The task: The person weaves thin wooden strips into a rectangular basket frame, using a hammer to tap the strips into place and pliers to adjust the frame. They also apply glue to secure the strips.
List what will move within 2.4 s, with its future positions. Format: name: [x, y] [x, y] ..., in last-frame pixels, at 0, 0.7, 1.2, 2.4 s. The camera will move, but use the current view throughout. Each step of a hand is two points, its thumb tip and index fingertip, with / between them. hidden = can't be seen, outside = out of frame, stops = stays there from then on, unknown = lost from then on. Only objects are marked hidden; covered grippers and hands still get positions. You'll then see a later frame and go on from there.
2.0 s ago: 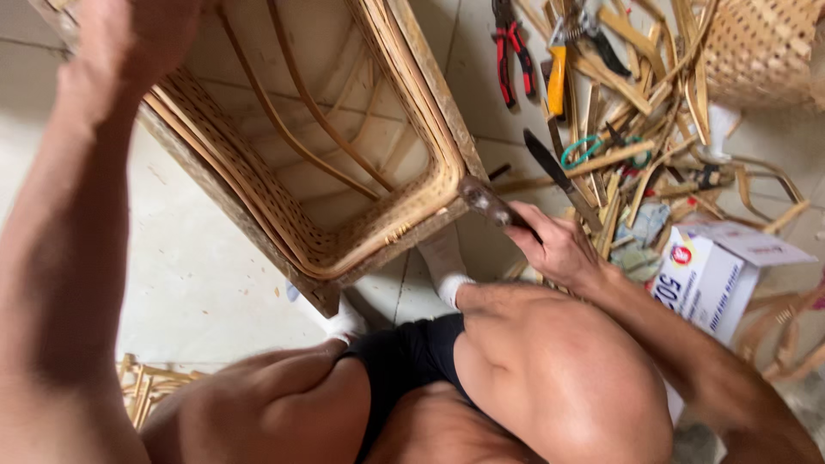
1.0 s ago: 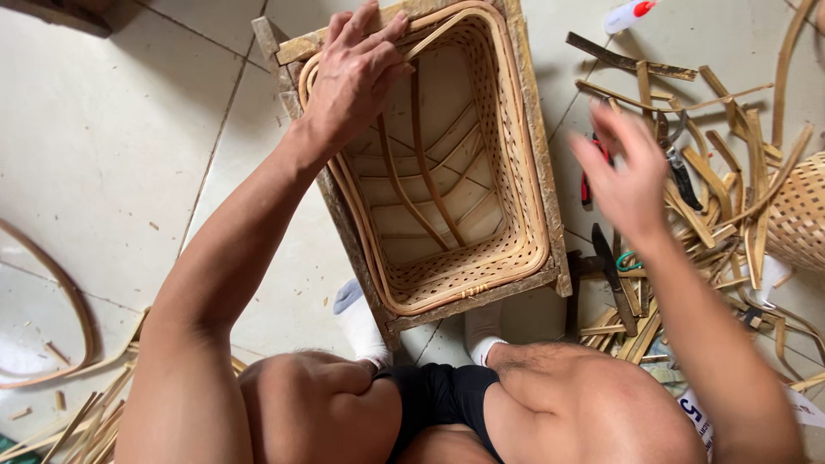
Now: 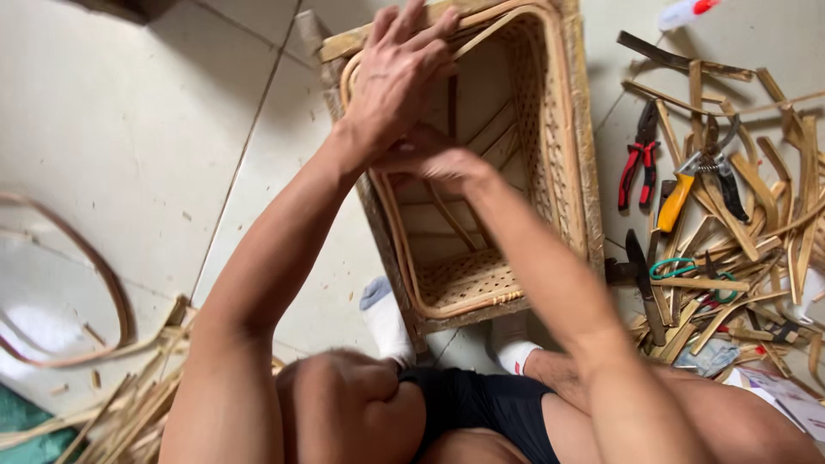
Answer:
woven basket in rectangular wooden frame: [462, 165] [482, 166] [481, 170] [484, 183]
left hand: [451, 74]/[436, 70] [456, 90]/[444, 80] [458, 93]/[448, 86] [473, 86]/[474, 79]
right hand: [373, 174]/[364, 142] [390, 187]/[382, 185] [394, 184]/[393, 184] [423, 156]/[415, 141]

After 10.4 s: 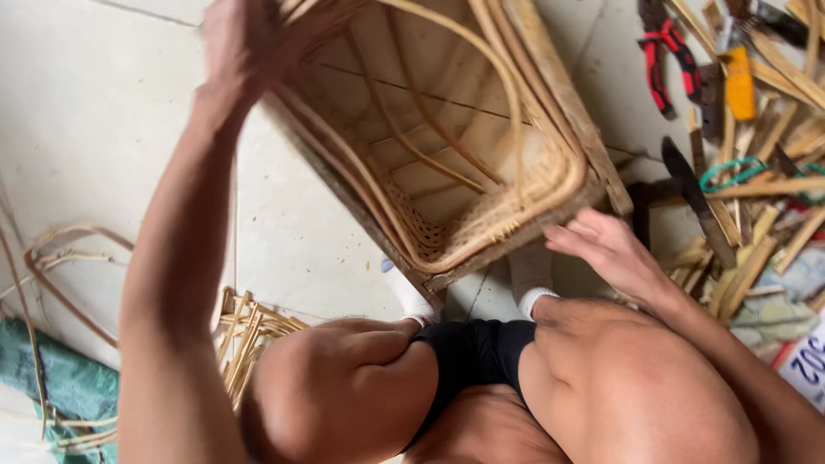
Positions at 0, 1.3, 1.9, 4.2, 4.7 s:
woven basket in rectangular wooden frame: [432, 116] [423, 49] [443, 66] [403, 64] [410, 44]
hammer with dark handle: [641, 217] [688, 175] [318, 157] hidden [193, 101]
left hand: [308, 20]/[278, 8] [289, 112]/[258, 121] [283, 118]/[255, 110] [271, 107]/[237, 98] [284, 130]/[257, 126]
right hand: [547, 236]/[569, 238] outside/[658, 27] [316, 90]/[303, 133] outside/[283, 2] [210, 107]/[217, 85]

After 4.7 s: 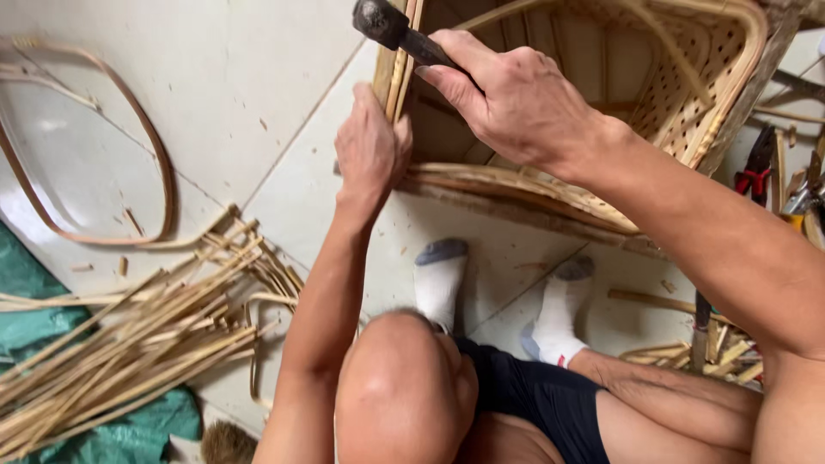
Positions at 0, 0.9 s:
woven basket in rectangular wooden frame: [574, 97] [572, 123]
hammer with dark handle: [436, 58] [437, 231]
left hand: [399, 109]/[373, 93] [431, 64]/[398, 51]
right hand: [438, 70]/[438, 50] [449, 245]/[448, 197]

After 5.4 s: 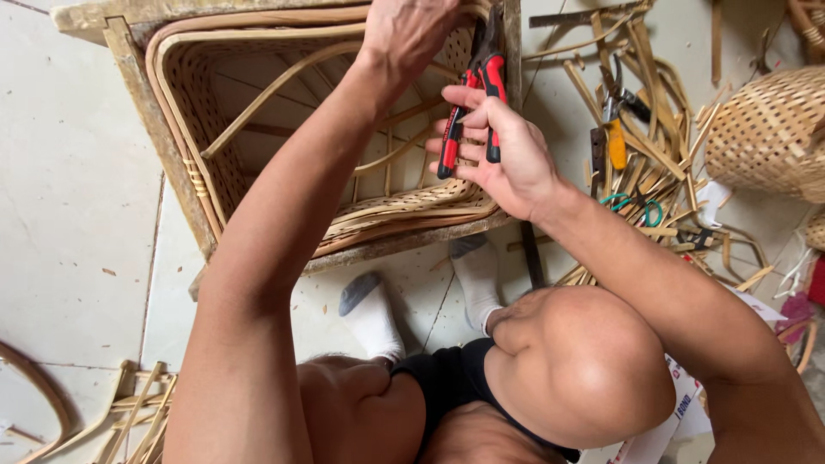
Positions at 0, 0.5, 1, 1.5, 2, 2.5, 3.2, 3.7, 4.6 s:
woven basket in rectangular wooden frame: hidden hidden [354, 111] [343, 114] [335, 117] [320, 114] [324, 112] [311, 114] [317, 110]
red and black pliers: [480, 84] [479, 73] [402, 161] [267, 213] [264, 212] [254, 221] [249, 220] [275, 194] [252, 221]
right hand: [477, 114]/[453, 93] [479, 109]/[463, 103] [460, 197]/[420, 164] [317, 206]/[299, 198] [312, 216]/[294, 194] [307, 222]/[316, 198] [291, 231]/[286, 203] [328, 202]/[308, 167] [305, 225]/[293, 197]

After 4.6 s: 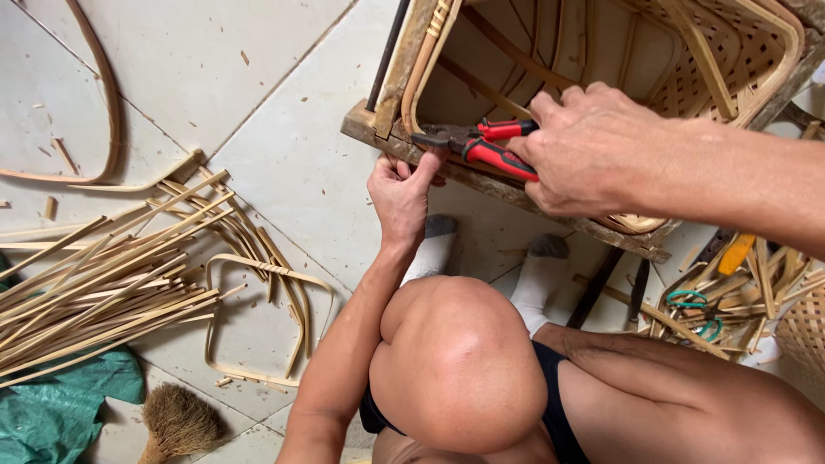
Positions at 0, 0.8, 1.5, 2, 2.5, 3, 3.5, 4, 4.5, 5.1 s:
woven basket in rectangular wooden frame: [599, 84] [610, 85] [576, 90] [533, 84] [583, 111] [575, 94] [559, 80] [558, 73] [539, 69] [527, 67]
red and black pliers: [480, 142] [476, 108] [818, 211] [668, 271] [659, 268] [662, 272] [793, 279] [652, 231] [641, 219] [646, 218]
left hand: [431, 152]/[407, 175] [406, 114]/[366, 147] [463, 16]/[414, 1] [431, 28]/[407, 15] [605, 215]/[612, 194] [710, 157]/[687, 153] [714, 142]/[690, 142] [714, 163]/[688, 147] [703, 161]/[676, 142] [694, 157]/[669, 142]
right hand: [541, 182]/[532, 148] [518, 158]/[523, 151] [762, 251]/[748, 254] [642, 287]/[658, 296] [629, 285]/[648, 288] [638, 291]/[644, 301] [761, 335]/[717, 284] [631, 263]/[614, 212] [632, 243]/[613, 196] [634, 243]/[619, 196]

